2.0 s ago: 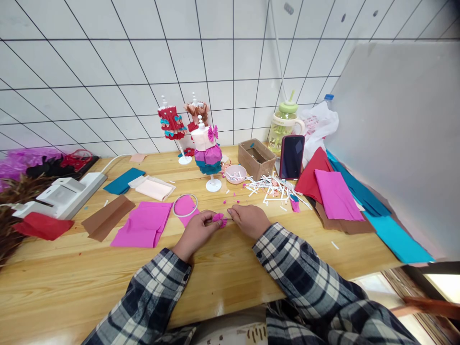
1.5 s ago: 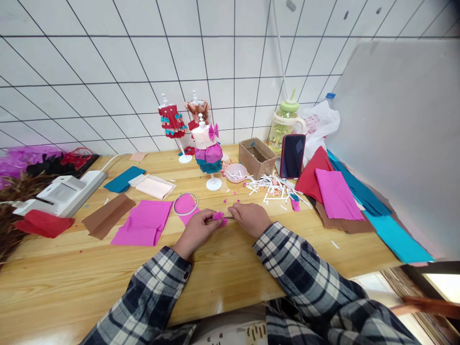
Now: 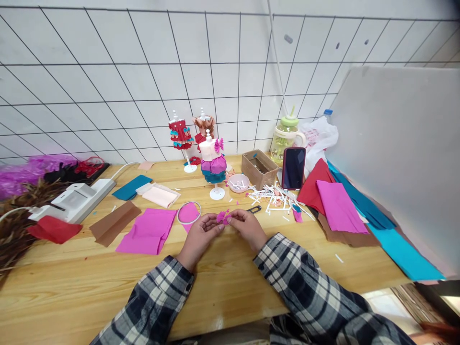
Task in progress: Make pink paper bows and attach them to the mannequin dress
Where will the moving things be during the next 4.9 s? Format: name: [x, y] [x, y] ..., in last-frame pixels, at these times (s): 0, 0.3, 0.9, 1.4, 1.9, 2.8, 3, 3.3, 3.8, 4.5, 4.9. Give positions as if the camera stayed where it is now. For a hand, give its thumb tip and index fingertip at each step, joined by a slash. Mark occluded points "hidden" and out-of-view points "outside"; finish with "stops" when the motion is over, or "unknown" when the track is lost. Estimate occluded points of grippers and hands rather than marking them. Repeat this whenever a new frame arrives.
pink paper bow: [224, 218] [225, 221] [222, 224] [229, 212] [251, 189] [232, 167] [232, 167] [235, 167] [226, 160] [198, 158] [205, 160]
black thread snips: [254, 209] [254, 209] [254, 209] [254, 209] [254, 209] [254, 209] [254, 209] [254, 209] [249, 211] stops
mini mannequin in pink and teal dress: [213, 165] [213, 165] [213, 165] [213, 165] [215, 162] [220, 187] [221, 187] [222, 188] [220, 187] [206, 166] [212, 165]
left hand: [226, 225]/[221, 218] [224, 222]/[223, 224] [220, 224]/[222, 222] [215, 213]/[211, 204] [219, 193]/[220, 194] [220, 221]/[222, 229] [219, 221]/[222, 229] [220, 222]/[222, 230] [223, 222]/[225, 230] [213, 194]/[215, 194] [215, 190]/[218, 189]
right hand: [226, 219]/[226, 219] [228, 221]/[229, 220] [225, 223]/[224, 221] [231, 214]/[230, 214] [240, 193]/[240, 193] [227, 174]/[228, 174] [227, 174]/[228, 175] [230, 172]/[242, 172] [229, 176]/[223, 167] [248, 218]/[242, 215] [249, 217]/[245, 214]

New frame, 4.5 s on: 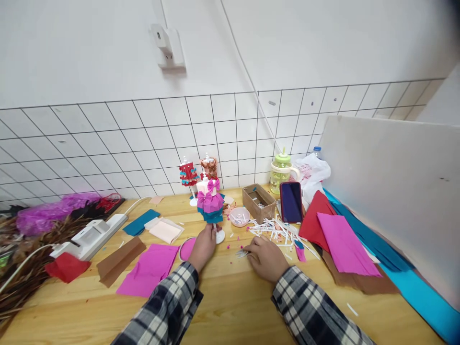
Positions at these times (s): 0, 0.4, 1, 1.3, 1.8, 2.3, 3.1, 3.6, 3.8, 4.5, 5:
thin white tape roll: [188, 249] [188, 249] [188, 249] [192, 250] [198, 254] [215, 260] [218, 255] [196, 236] [204, 241] [218, 253] [218, 256]
small pink crepe paper piece: [188, 250] [188, 250] [188, 250] [191, 257] [190, 272] [215, 270] [220, 264] [224, 261] stops
left hand: [216, 229]/[219, 229] [219, 225]/[222, 223] [169, 262]/[168, 260] [187, 262]/[191, 258] [193, 272]/[202, 268] [209, 274]/[221, 272] [213, 264]/[212, 262] [192, 242]/[194, 233] [206, 250]/[208, 242] [222, 271]/[227, 260] [219, 264]/[222, 262]
right hand: [251, 257]/[244, 253] [252, 255]/[248, 251] [255, 251]/[256, 248] [233, 263]/[230, 256] [209, 274]/[199, 261] [237, 253]/[236, 234] [232, 280]/[227, 272] [230, 270]/[226, 262] [234, 258]/[230, 250] [226, 264]/[225, 256] [230, 260]/[230, 262]

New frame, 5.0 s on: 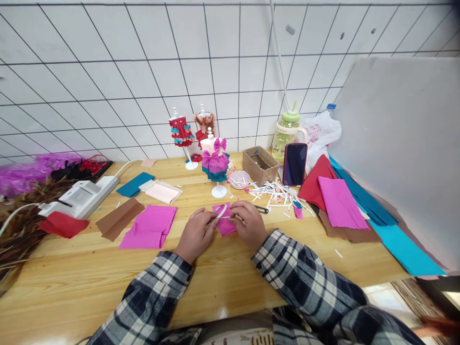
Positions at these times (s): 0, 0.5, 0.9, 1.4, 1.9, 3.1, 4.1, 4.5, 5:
thin white tape roll: [218, 213] [217, 207] [185, 196] [184, 207] stops
short white tape strip: [226, 218] [227, 217] [229, 224] [226, 219] [219, 211] [218, 221] [223, 222] [236, 207] hidden
left hand: [218, 220]/[220, 219] [215, 220]/[220, 217] [189, 206]/[194, 204] [221, 222]/[221, 223] [217, 218]/[223, 218] [215, 221]/[219, 223] [219, 225]/[222, 227] [218, 226]/[219, 231] [218, 227]/[218, 233]
right hand: [230, 217]/[229, 218] [233, 217]/[234, 217] [231, 223]/[233, 229] [231, 215]/[236, 212] [226, 222]/[221, 217] [222, 225]/[216, 223] [226, 223]/[226, 224] [243, 207]/[242, 208] [240, 212]/[232, 199]

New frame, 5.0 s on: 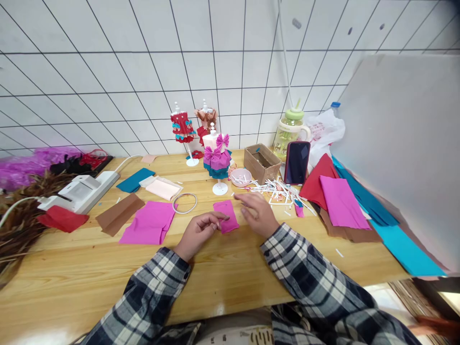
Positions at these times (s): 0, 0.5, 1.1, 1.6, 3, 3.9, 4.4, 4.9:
small pink crepe paper piece: [226, 217] [226, 215] [225, 207] stops
left hand: [220, 224]/[219, 230] [224, 230]/[228, 229] [245, 229]/[248, 222] [244, 231]/[244, 228] [227, 224]/[226, 213] [224, 224]/[224, 226] [223, 222]/[225, 223] [224, 222]/[225, 223]
right hand: [242, 209]/[234, 196] [233, 223]/[231, 224] [253, 209]/[252, 212] [260, 208]/[256, 208] [228, 224]/[225, 222] [228, 223]/[229, 222] stops

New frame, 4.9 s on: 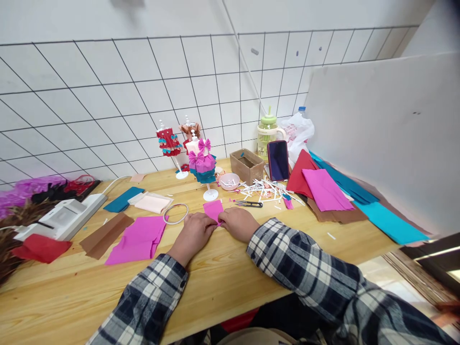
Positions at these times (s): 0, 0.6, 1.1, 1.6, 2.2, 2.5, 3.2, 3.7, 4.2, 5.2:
small pink crepe paper piece: [214, 212] [216, 214] [217, 216] [218, 218] [217, 221] [218, 224] [219, 227] [218, 225] [215, 229] [219, 228]

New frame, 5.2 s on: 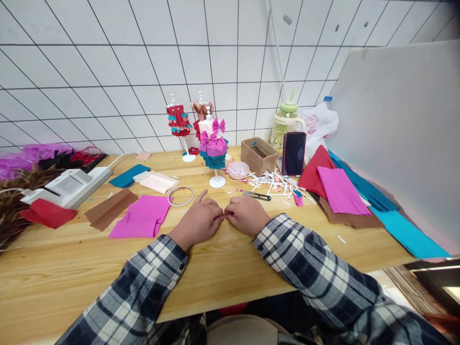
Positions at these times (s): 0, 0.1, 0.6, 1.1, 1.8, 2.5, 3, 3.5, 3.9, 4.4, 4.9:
small pink crepe paper piece: [224, 216] [224, 217] [222, 207] [220, 205] [221, 199] [222, 199] [228, 202] [227, 202] [226, 200] [236, 227] [236, 225]
left hand: [222, 217]/[224, 221] [222, 216]/[223, 221] [217, 208]/[218, 212] [216, 206]/[217, 209] [221, 202]/[221, 207] [221, 203]/[221, 208] [223, 207]/[226, 210] [223, 205]/[224, 208] [220, 204]/[223, 204] [225, 223]/[235, 226] [227, 222]/[232, 224]
right hand: [227, 215]/[227, 217] [228, 215]/[227, 217] [245, 193]/[242, 191] [250, 202]/[249, 202] [227, 201]/[223, 207] [221, 208]/[224, 210] [224, 207]/[225, 210] [222, 208]/[225, 211] [226, 211]/[226, 203] [234, 217]/[238, 208] [237, 213]/[236, 213]

